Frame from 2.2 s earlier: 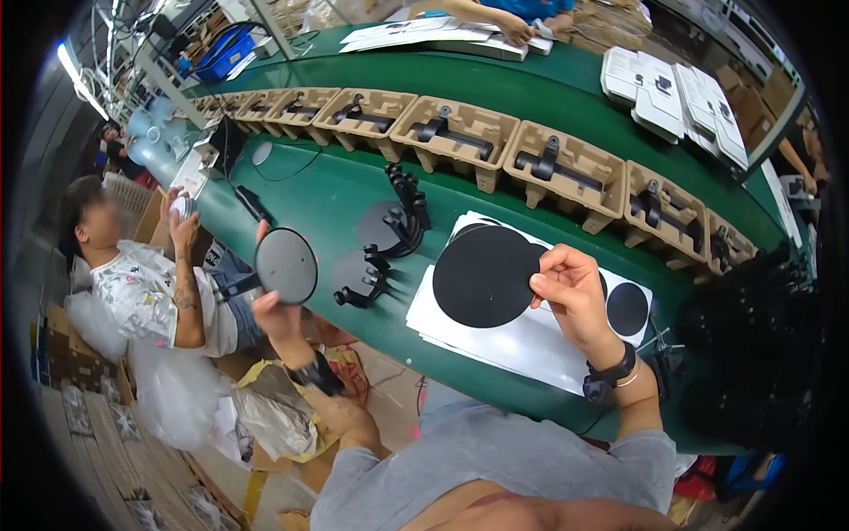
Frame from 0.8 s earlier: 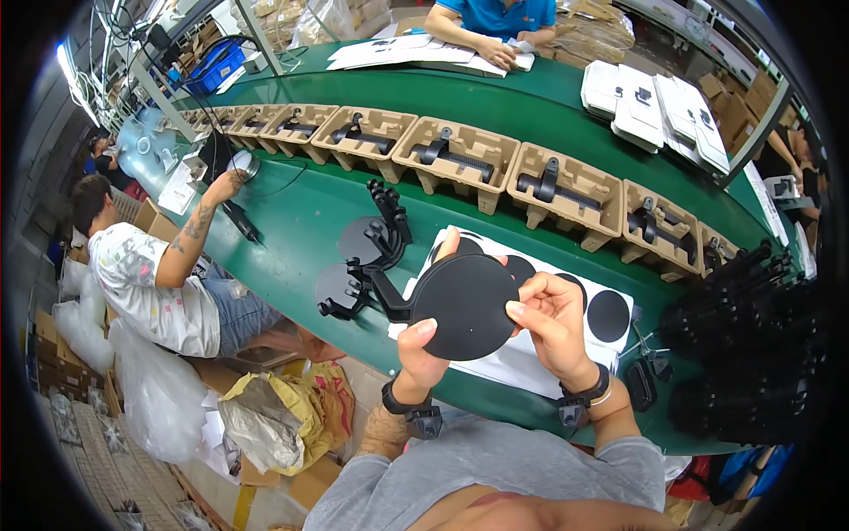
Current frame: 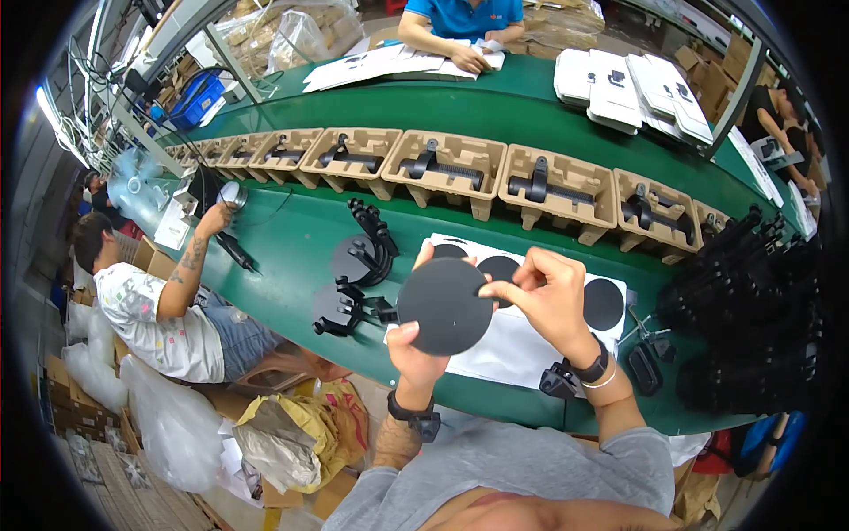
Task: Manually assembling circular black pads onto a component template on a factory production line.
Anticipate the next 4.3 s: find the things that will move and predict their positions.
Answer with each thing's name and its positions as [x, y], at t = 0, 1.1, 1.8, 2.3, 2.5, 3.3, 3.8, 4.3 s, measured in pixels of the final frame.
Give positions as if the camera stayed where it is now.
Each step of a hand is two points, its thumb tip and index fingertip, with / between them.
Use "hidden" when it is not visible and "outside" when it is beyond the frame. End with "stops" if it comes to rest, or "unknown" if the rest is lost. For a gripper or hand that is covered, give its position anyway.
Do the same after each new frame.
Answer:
black round-base bracket: [443, 307] [596, 202] [550, 183] stops
round black pad: [444, 307] [602, 205] hidden hidden hidden hidden hidden hidden
round black pad: hidden hidden hidden [400, 332] [400, 332] [400, 332] [531, 373] [684, 378]
white backing sheet: [494, 354] [494, 354] [434, 340] outside [588, 495] hidden hidden hidden
left hand: [414, 325]/[432, 244] [381, 332]/[378, 313] [356, 307]/[354, 293] [305, 280]/[307, 265] [249, 272]/[252, 262] [359, 314]/[359, 295] [397, 324]/[384, 296] [328, 323]/[280, 298]
right hand: [493, 284]/[520, 288] [614, 191]/[617, 192] [424, 403]/[459, 348] [629, 503]/[636, 522] [536, 462]/[546, 459] [473, 377]/[469, 354] [549, 361]/[541, 349] [708, 377]/[713, 368]

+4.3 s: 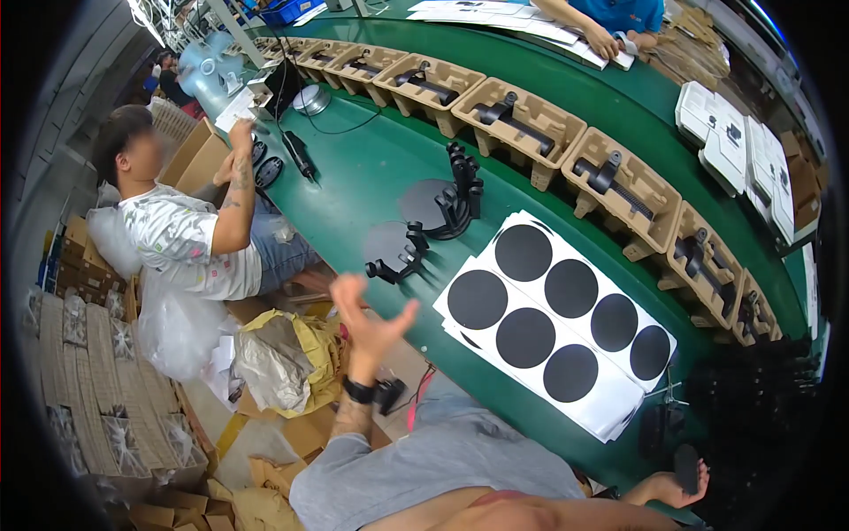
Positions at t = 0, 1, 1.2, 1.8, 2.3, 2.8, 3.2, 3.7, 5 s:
black round-base bracket: hidden [516, 322] [540, 342] [535, 334] [510, 316] [546, 271] [632, 219] [692, 291] [692, 291]
black round-base bracket: hidden [411, 285] [411, 285] [411, 285] [411, 285] [411, 285] [411, 285] [358, 261] [508, 300]
round black pad: [686, 467] [518, 326] [530, 333] [525, 325] [495, 303] [540, 264] [628, 220] hidden hidden
round black pad: [650, 352] [650, 352] [650, 352] [650, 352] [650, 352] [650, 352] [650, 352] [650, 352] [511, 305]
left hand: [415, 310]/[374, 272] [451, 302]/[526, 253] [472, 322]/[547, 267] [504, 337]/[546, 257] [475, 322]/[508, 236] [455, 307]/[468, 272] [316, 238]/[303, 199] [316, 247]/[297, 200] [441, 272]/[520, 235]
right hand: [699, 473]/[705, 467] [559, 345]/[569, 344] [568, 350]/[577, 350] [559, 340]/[569, 346] [543, 333]/[580, 323] [578, 277]/[589, 259] [643, 214]/[643, 213] [594, 274]/[601, 254] [545, 324]/[552, 322]

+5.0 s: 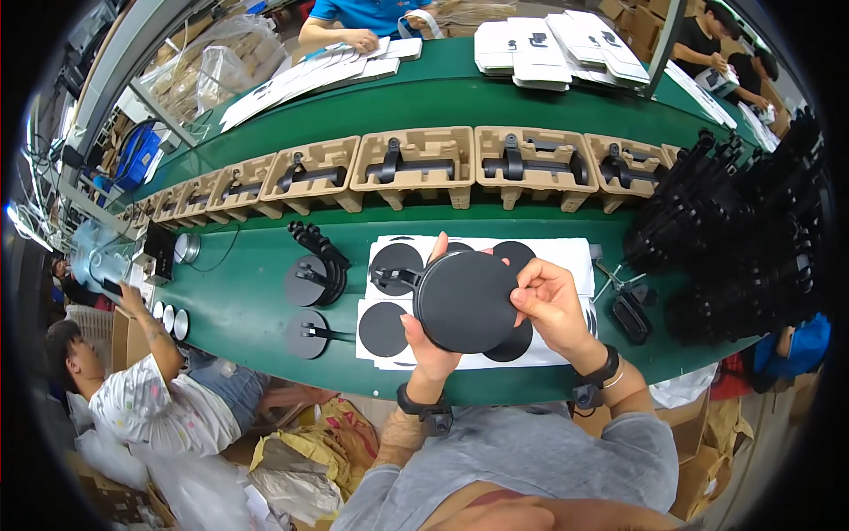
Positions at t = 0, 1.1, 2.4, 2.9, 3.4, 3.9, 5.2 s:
black round-base bracket: [460, 300] [386, 330] [517, 158] [502, 164] stops
black round-base bracket: [306, 335] [306, 335] [306, 336] [383, 326] [386, 311] [412, 312] [365, 287]
round black pad: [468, 301] [420, 317] [514, 158] hidden hidden hidden hidden
round black pad: [512, 260] [512, 260] [512, 260] [492, 288] [534, 247] [404, 313] [353, 281]
left hand: [392, 314]/[440, 238] [398, 336]/[401, 249] [327, 353]/[300, 314] [336, 316]/[365, 276] [350, 299]/[379, 272] [347, 323]/[388, 255] [345, 302]/[371, 261]
right hand: [512, 295]/[518, 289] [479, 296]/[503, 281] [507, 164]/[518, 163] [488, 279]/[474, 267] [547, 239]/[551, 228] [471, 307]/[476, 300] [412, 304]/[399, 285]

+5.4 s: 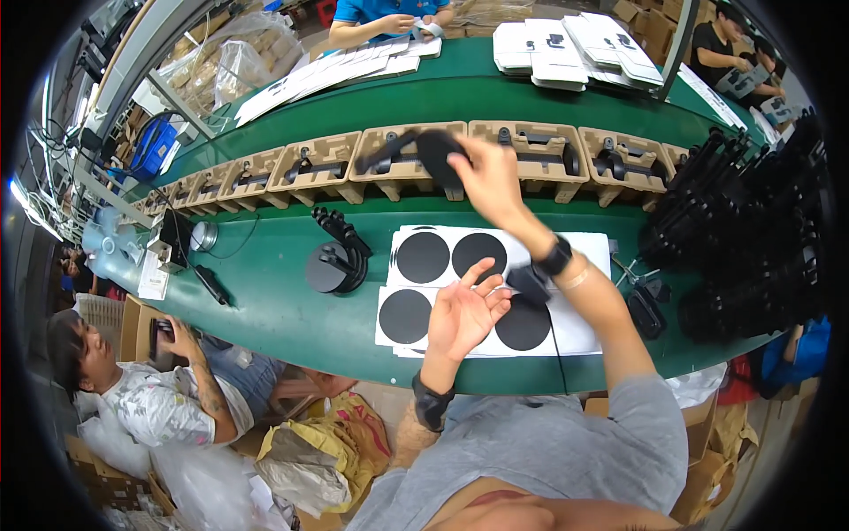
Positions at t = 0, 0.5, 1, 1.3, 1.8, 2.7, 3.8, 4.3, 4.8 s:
black round-base bracket: [438, 157] [486, 151] [493, 149] stops
black round-base bracket: hidden hidden [273, 281] [273, 281] [273, 281] [320, 311] [284, 341] [289, 325] [354, 143]
round black pad: [442, 158] [482, 150] hidden hidden hidden hidden hidden hidden hidden
round black pad: [479, 258] [479, 258] [473, 262] [449, 244] [510, 202] [394, 263] [313, 335] [296, 324] [351, 147]
left hand: [446, 281]/[487, 260] [428, 299]/[413, 283] [446, 288]/[429, 263] [446, 275]/[431, 252] [348, 286]/[319, 280] [318, 328]/[310, 262] [363, 368]/[318, 279] [272, 355]/[274, 300] [378, 317]/[356, 290]
right hand: [457, 158]/[460, 137] [459, 180]/[478, 154] [477, 259]/[459, 248] [476, 248]/[466, 236] [544, 195]/[549, 187] [505, 238]/[516, 226] [406, 306]/[423, 299] [333, 350]/[310, 338] [375, 141]/[379, 135]

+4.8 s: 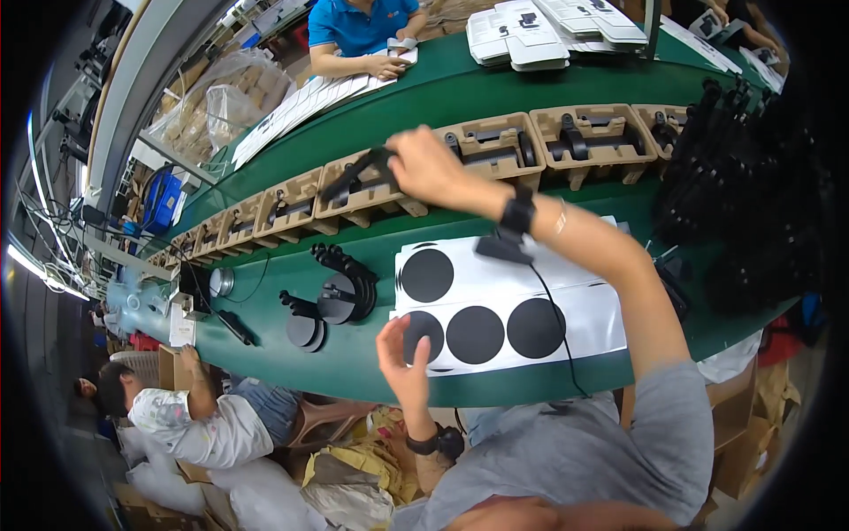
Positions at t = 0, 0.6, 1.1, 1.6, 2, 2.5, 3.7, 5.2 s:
black round-base bracket: [381, 166] [416, 163] [406, 169] stops
black round-base bracket: [301, 329] [301, 329] [301, 329] [301, 329] [301, 329] [301, 329] [243, 360] [376, 339]
round black pad: [385, 166] [426, 160] hidden hidden hidden hidden hidden hidden
round black pad: [426, 275] [426, 275] [426, 275] [390, 284] [383, 285] [385, 238] [186, 327] [277, 345]
left hand: [428, 340]/[402, 316] [440, 336]/[410, 314] [432, 306]/[393, 246] [419, 316]/[375, 247] [413, 314]/[374, 252] [424, 302]/[398, 265] [258, 391]/[257, 338] [378, 383]/[344, 303]
right hand: [397, 163]/[399, 157] [408, 179]/[421, 166] [413, 278]/[404, 264] [398, 286]/[386, 274] [391, 281]/[383, 278] [444, 212]/[445, 208] [355, 324]/[362, 313] [433, 304]/[468, 283]

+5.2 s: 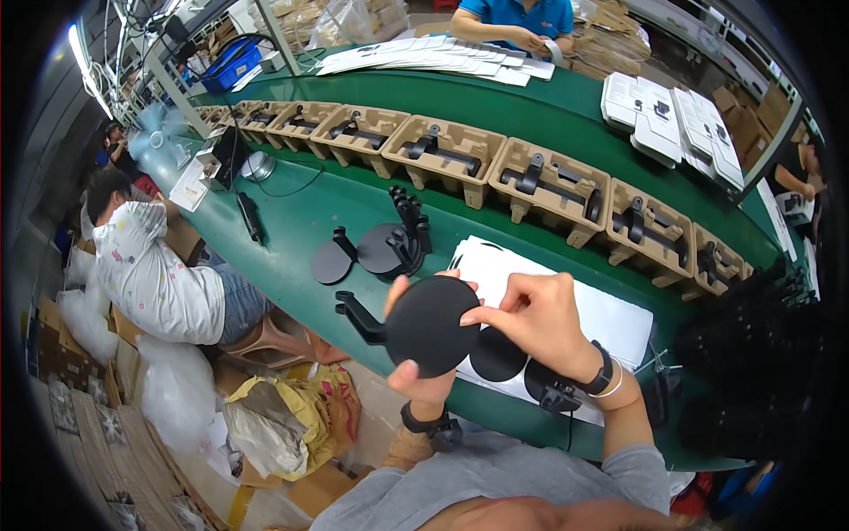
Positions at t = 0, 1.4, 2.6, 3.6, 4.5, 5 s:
black round-base bracket: [430, 325] [474, 151] hidden [488, 166] stops
round black pad: [432, 325] [476, 155] hidden hidden hidden hidden
white backing sheet: [564, 292] [564, 292] [586, 289] hidden hidden hidden
left hand: [404, 364]/[396, 271] [340, 357]/[340, 335] [390, 324]/[390, 301] [394, 335]/[391, 304] [415, 319]/[414, 292] [426, 335]/[420, 306]
right hand: [475, 311]/[513, 309] [482, 155]/[486, 154] [564, 411]/[622, 378] [597, 451]/[600, 443] [507, 385]/[491, 372] [483, 369]/[457, 353]

